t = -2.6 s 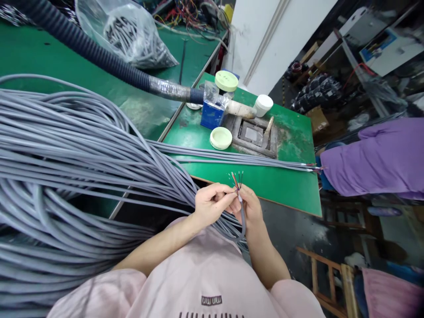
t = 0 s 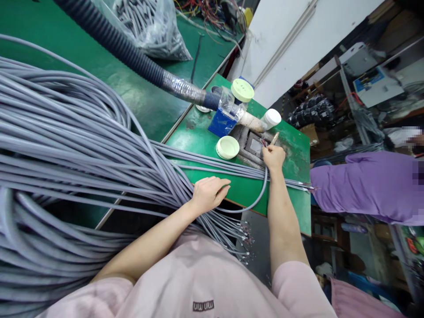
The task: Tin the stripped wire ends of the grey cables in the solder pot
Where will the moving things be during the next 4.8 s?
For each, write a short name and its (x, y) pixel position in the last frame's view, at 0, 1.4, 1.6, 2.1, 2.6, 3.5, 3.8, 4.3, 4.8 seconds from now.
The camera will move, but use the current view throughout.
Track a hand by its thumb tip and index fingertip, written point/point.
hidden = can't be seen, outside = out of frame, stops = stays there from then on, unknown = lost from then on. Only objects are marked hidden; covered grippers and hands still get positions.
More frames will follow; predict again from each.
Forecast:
grey cable with stripped wire ends: (264, 187) (258, 192) (279, 188) stops
grey cable with stripped wire ends: hidden hidden (272, 217) (235, 228) (249, 229) (252, 220) (246, 221) (242, 244) (243, 243)
left hand: (228, 187)/(230, 183) (240, 196)/(237, 193) (237, 211)/(235, 207) (240, 206)/(240, 204) (206, 198)/(246, 211) (196, 183)/(237, 186) (211, 200)/(238, 191) (246, 213)/(239, 217) (239, 202)/(236, 199)
right hand: (265, 149)/(263, 151) (268, 204)/(258, 196) (313, 217)/(300, 208) (232, 240)/(224, 242) (246, 239)/(238, 238) (249, 231)/(240, 228) (244, 231)/(236, 231) (239, 224)/(232, 228) (239, 222)/(232, 226)

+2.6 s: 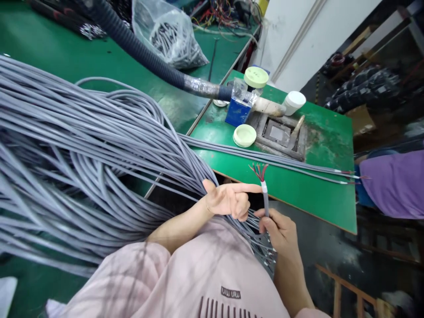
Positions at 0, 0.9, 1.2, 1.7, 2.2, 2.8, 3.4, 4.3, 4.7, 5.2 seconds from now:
grey cable with stripped wire ends: (266, 208) (271, 202) (264, 202) (258, 220) (259, 220) (262, 219) (261, 220) (261, 219) (261, 217) (256, 216)
left hand: (221, 175)/(263, 192) (211, 161)/(251, 166) (223, 173)/(252, 171) (260, 190)/(255, 196) (253, 180)/(251, 179) (252, 177)/(247, 178) (255, 183)/(251, 183) (253, 185)/(247, 185) (251, 182)/(246, 184) (250, 184)/(251, 181)
right hand: (263, 217)/(255, 216) (267, 212)/(258, 210) (262, 212)/(254, 212) (255, 203)/(249, 208) (256, 202)/(249, 206) (259, 200)/(252, 207) (259, 200)/(252, 207) (259, 199)/(253, 207) (259, 198)/(251, 205) (251, 196)/(245, 202)

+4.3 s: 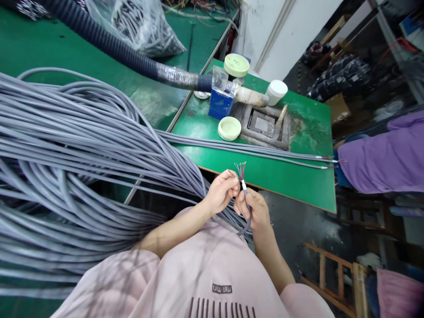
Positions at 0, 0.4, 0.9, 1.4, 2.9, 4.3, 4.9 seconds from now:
grey cable with stripped wire ends: (250, 212) (249, 210) (245, 209) (244, 203) (251, 207) (271, 175) (270, 170)
left hand: (240, 178)/(235, 179) (238, 176)/(234, 179) (237, 178)/(238, 175) (237, 173)/(236, 171) (252, 180)/(249, 185) (221, 156)/(224, 160) (227, 163)/(226, 163)
right hand: (247, 192)/(242, 201) (246, 191)/(239, 199) (239, 190)/(234, 196) (239, 190)/(233, 195) (253, 184)/(249, 179) (249, 132)/(252, 140) (237, 124)/(238, 128)

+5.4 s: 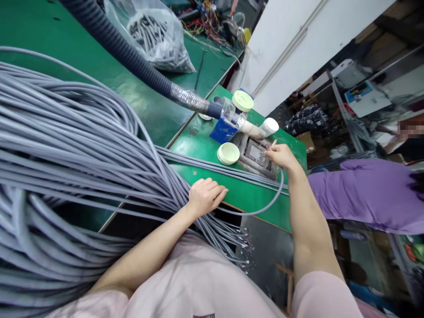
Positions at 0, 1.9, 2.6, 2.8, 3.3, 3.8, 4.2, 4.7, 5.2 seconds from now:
grey cable with stripped wire ends: (279, 191) hidden (260, 218) (247, 225) (245, 229) (246, 228) (245, 237) (247, 254) (245, 250)
left hand: (226, 191)/(224, 190) (226, 191)/(225, 190) (230, 194)/(231, 192) (236, 200)/(236, 193) (234, 194)/(233, 196) (238, 202)/(237, 194) (245, 211)/(244, 213) (256, 237)/(250, 233) (252, 232)/(244, 229)

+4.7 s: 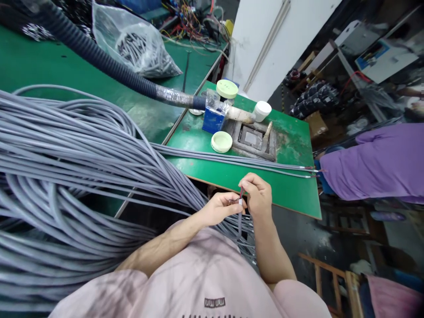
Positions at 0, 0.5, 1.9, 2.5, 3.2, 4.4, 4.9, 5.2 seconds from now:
grey cable with stripped wire ends: (240, 224) (239, 222) (231, 214) (224, 223) (218, 219) (222, 212) (256, 198) (277, 168)
left hand: (245, 207)/(244, 208) (242, 205)/(238, 205) (232, 196)/(230, 199) (226, 202)/(229, 211) (219, 194)/(223, 201) (217, 187)/(221, 192) (222, 184)/(230, 182) (220, 181)/(222, 180)
right hand: (241, 182)/(240, 188) (240, 183)/(239, 186) (238, 191)/(234, 195) (228, 185)/(227, 187) (235, 187)/(233, 189) (233, 195)/(224, 191) (247, 188)/(243, 178) unknown

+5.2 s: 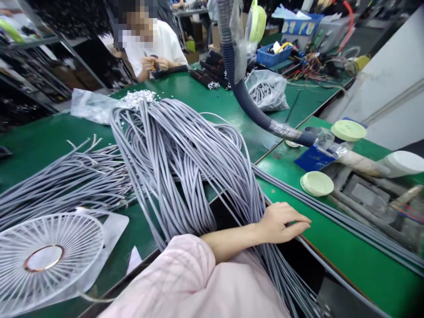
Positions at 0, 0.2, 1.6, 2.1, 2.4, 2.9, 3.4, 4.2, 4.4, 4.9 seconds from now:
grey cable with stripped wire ends: outside outside outside outside outside outside (326, 282) outside outside outside
left hand: (313, 228)/(312, 227) (303, 218)/(307, 218) (301, 218)/(305, 214) (302, 219)/(306, 215) (301, 219)/(306, 215) (308, 217)/(314, 216) (326, 243)/(329, 256) (338, 263)/(319, 264) (339, 263)/(316, 262) (338, 256)/(315, 259)

